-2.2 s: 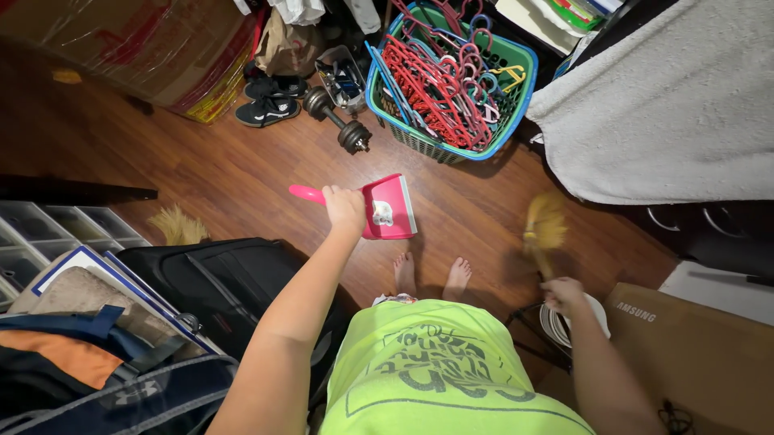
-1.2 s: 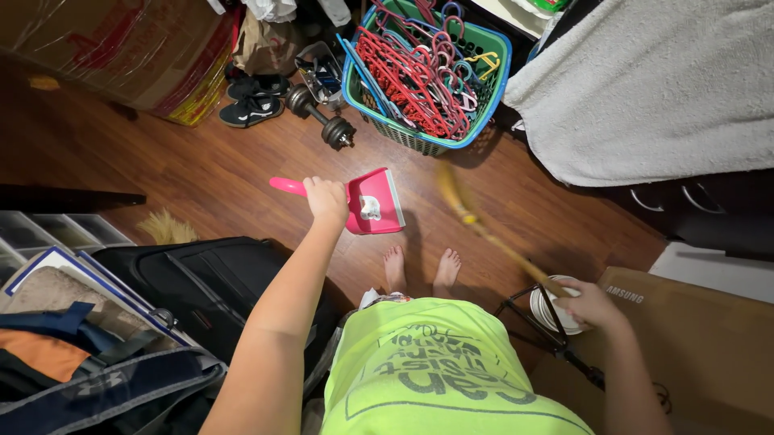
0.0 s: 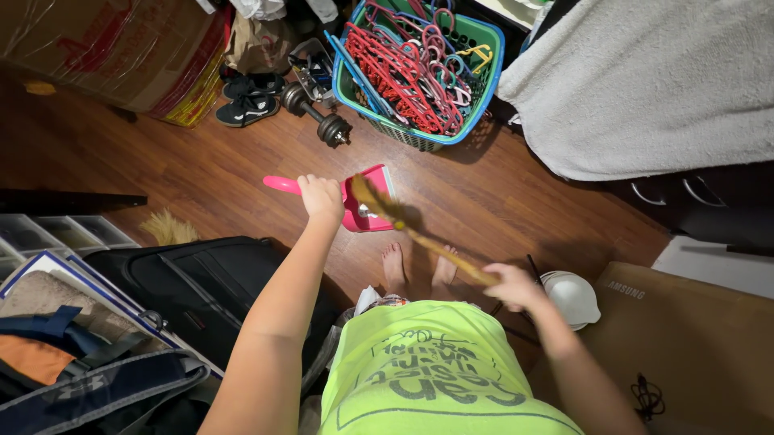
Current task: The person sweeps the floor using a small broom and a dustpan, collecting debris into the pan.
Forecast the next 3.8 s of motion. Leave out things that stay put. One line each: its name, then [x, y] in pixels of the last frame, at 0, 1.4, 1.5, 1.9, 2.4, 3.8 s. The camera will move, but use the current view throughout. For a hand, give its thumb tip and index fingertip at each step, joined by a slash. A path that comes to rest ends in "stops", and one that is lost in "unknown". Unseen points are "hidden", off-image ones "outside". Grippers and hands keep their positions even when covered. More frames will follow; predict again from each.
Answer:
small straw broom with wooden handle: [403, 227] [421, 224] [438, 213] [511, 168] [443, 208] [429, 215]
right hand: [487, 294]/[482, 271] [518, 283]/[510, 260] [542, 278]/[533, 254] [553, 228]/[553, 212] [505, 263]/[494, 246] [472, 278]/[472, 258]

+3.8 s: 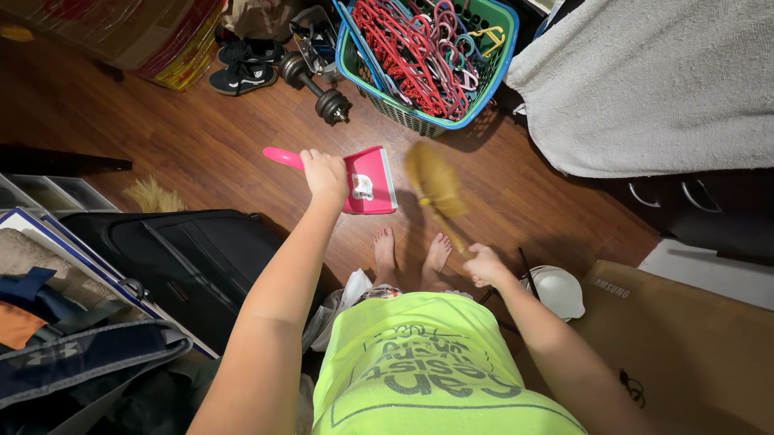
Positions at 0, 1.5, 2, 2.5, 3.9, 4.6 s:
pink long-handled dustpan: [360, 182] [353, 179] [340, 178] [346, 178] stops
small straw broom with wooden handle: [428, 202] [456, 216] [380, 208] [498, 225] [470, 210] [469, 213]
left hand: [335, 173]/[331, 172] [307, 165]/[310, 164] [308, 161]/[309, 161] [313, 164]/[312, 162] [321, 162]/[319, 161] [320, 162]/[317, 163]
right hand: [467, 269]/[468, 249] [470, 288]/[478, 270] [444, 285]/[442, 265] [545, 302]/[549, 289] [530, 303]/[533, 283] [481, 283]/[488, 267]

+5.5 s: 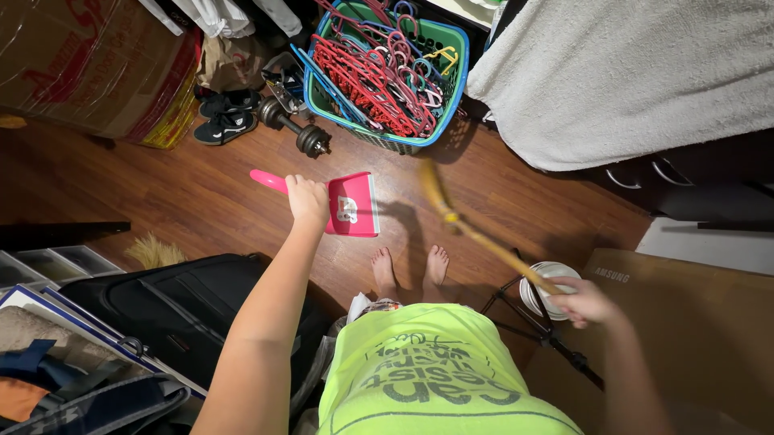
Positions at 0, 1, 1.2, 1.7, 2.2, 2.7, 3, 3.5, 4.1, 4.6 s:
pink long-handled dustpan: [346, 204] [346, 205] [342, 204] [353, 202] [403, 190] [415, 187] [415, 186] [418, 187] [414, 187] [411, 186]
small straw broom with wooden handle: [455, 220] [410, 226] [385, 231] [480, 217] [587, 249] [501, 221] [450, 215] [511, 215] [534, 232] [443, 220]
left hand: [317, 194]/[315, 197] [315, 198]/[314, 198] [316, 196]/[315, 196] [314, 186]/[315, 187] [355, 176]/[359, 176] [379, 170]/[380, 170] [387, 167]/[385, 167] [389, 169]/[387, 169] [382, 169]/[381, 169] [381, 169]/[379, 169]
right hand: [549, 301]/[547, 282] [454, 288]/[451, 270] [446, 291]/[443, 272] [545, 299]/[545, 281] [581, 301]/[585, 302] [506, 292]/[518, 281] [477, 297]/[482, 280] [545, 321]/[552, 303] [528, 290]/[537, 282] [479, 296]/[481, 277]

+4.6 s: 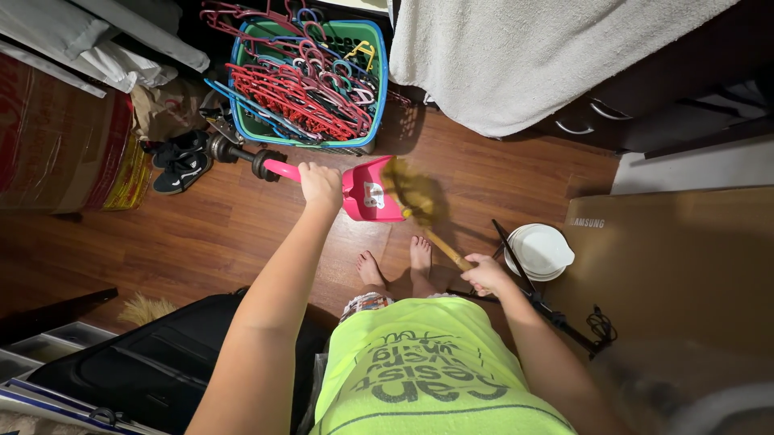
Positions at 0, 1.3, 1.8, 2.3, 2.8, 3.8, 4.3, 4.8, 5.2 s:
small straw broom with wooden handle: [412, 214] [538, 208] [430, 209] [450, 191] [530, 204] [464, 189] [535, 191] [446, 204] [419, 207]
right hand: [465, 279]/[465, 259] [540, 262]/[545, 256] [464, 271]/[461, 253] [519, 282]/[519, 260] [531, 256]/[532, 250] [542, 270]/[543, 249] [539, 240]/[546, 233] [485, 268]/[482, 250] [491, 273]/[487, 250]

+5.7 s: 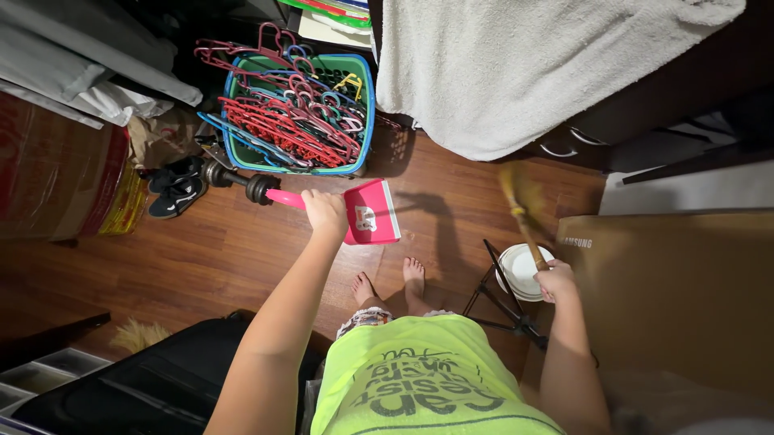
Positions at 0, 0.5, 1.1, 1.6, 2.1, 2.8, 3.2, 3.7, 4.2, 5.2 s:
pink long-handled dustpan: [363, 214] [365, 214] [345, 217] [317, 227] [280, 240] [274, 247] [266, 243] stops
small straw broom with wooden handle: [520, 213] [475, 224] [407, 242] [426, 180] [382, 209] [364, 244] [457, 232] [385, 240] [334, 255] [384, 233]
left hand: [335, 205]/[332, 206] [335, 211]/[332, 209] [316, 214]/[316, 215] [261, 250]/[263, 245] [229, 258]/[234, 253] [228, 252]/[233, 248] [216, 250]/[221, 246] [225, 240]/[229, 239] stops
right hand: [536, 277]/[543, 261] [498, 286]/[496, 274] [480, 300]/[476, 282] [467, 239]/[473, 217] [432, 264]/[424, 243] [454, 328]/[452, 302] [480, 296]/[487, 284] [425, 306]/[427, 287] [425, 314]/[422, 291] [422, 294]/[427, 271]

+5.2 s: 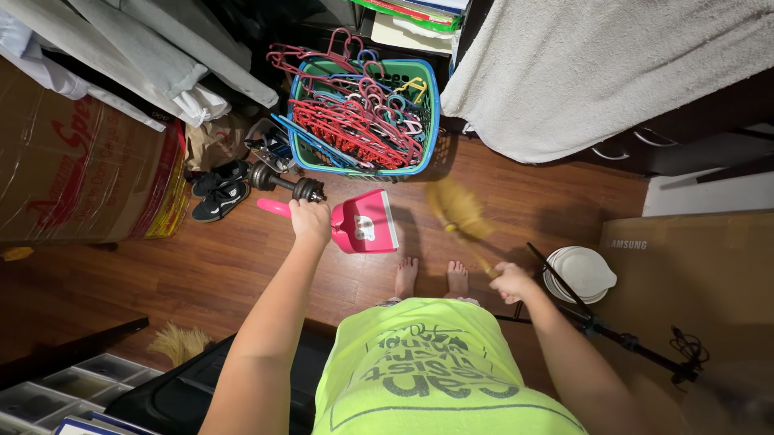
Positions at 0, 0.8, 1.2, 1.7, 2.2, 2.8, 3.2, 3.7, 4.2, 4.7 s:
small straw broom with wooden handle: [453, 227] [467, 233] [533, 221] [452, 236] [386, 246] [484, 238] [490, 230] [400, 246] [444, 233] [518, 222]
right hand: [492, 287]/[493, 266] [557, 303]/[550, 288] [555, 271]/[558, 270] [483, 295]/[486, 279] [455, 303]/[453, 286] [565, 306]/[564, 291] [507, 278]/[515, 274] [459, 301]/[458, 284] [544, 296]/[539, 277] [529, 264]/[536, 264]

